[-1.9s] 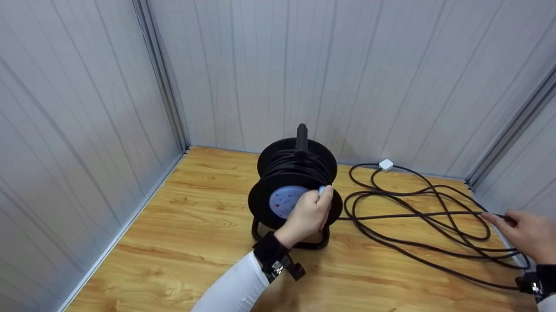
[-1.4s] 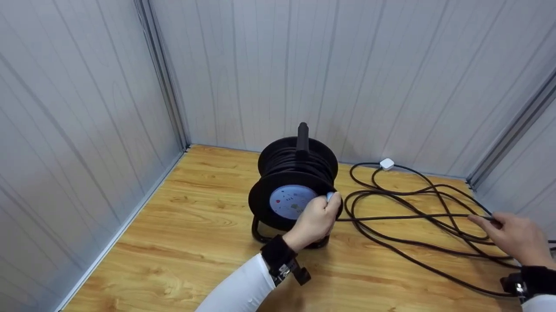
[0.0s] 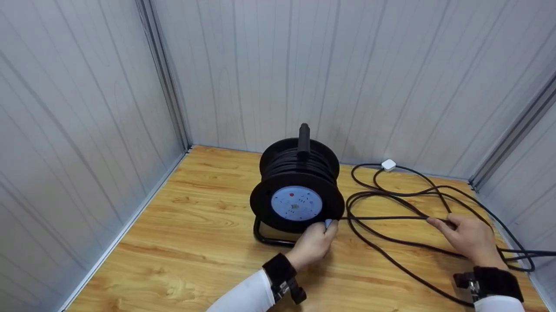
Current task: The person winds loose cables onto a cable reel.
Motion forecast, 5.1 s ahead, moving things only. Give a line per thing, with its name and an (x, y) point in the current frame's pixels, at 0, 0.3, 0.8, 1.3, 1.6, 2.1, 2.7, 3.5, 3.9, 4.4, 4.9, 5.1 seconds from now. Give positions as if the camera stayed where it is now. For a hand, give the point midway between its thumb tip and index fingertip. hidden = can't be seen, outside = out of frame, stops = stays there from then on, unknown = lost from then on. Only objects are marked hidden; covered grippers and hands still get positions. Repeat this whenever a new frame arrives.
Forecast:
black cable with white plug: (426, 217) (422, 215) (423, 215) (418, 212) (416, 210) (420, 212) (428, 218) (433, 220) stops
left hand: (329, 229) (323, 233) (318, 236) (308, 239) (302, 240) (291, 240) (280, 237) (270, 229) (264, 220) (259, 209) (263, 197) (266, 194)
right hand: (440, 227) (431, 226) (422, 225) (411, 224) (404, 224) (396, 226) (384, 225) (371, 221) (362, 220) (351, 219) (334, 217) (332, 218)

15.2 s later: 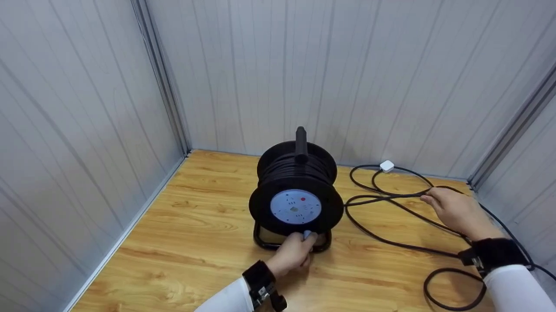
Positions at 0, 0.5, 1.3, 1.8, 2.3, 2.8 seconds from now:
black cable with white plug: (424, 218) (421, 217) (448, 211) stops
left hand: (309, 243) (296, 243) (274, 238) (267, 231) (259, 221) (257, 207)
right hand: (423, 200) (409, 203) (385, 203) (375, 204) (362, 204) (351, 206)

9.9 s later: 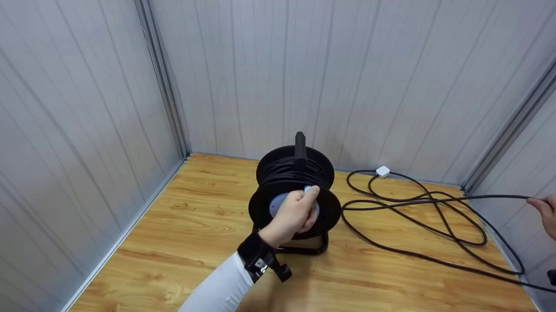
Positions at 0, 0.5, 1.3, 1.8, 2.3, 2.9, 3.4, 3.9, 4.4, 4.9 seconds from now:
black cable with white plug: (423, 224) (423, 224) (423, 224) (422, 224) (422, 224) (421, 223) (416, 221) (404, 215) (401, 215) (400, 214)
left hand: (311, 201) (328, 209) (335, 230) (328, 236) (320, 242) (308, 245) (295, 245) (282, 243) (276, 242) (271, 239)
right hand: (533, 198) (515, 201) (479, 208) (465, 210) (452, 216) (434, 217) (423, 222) (409, 223) (404, 224) (396, 223)

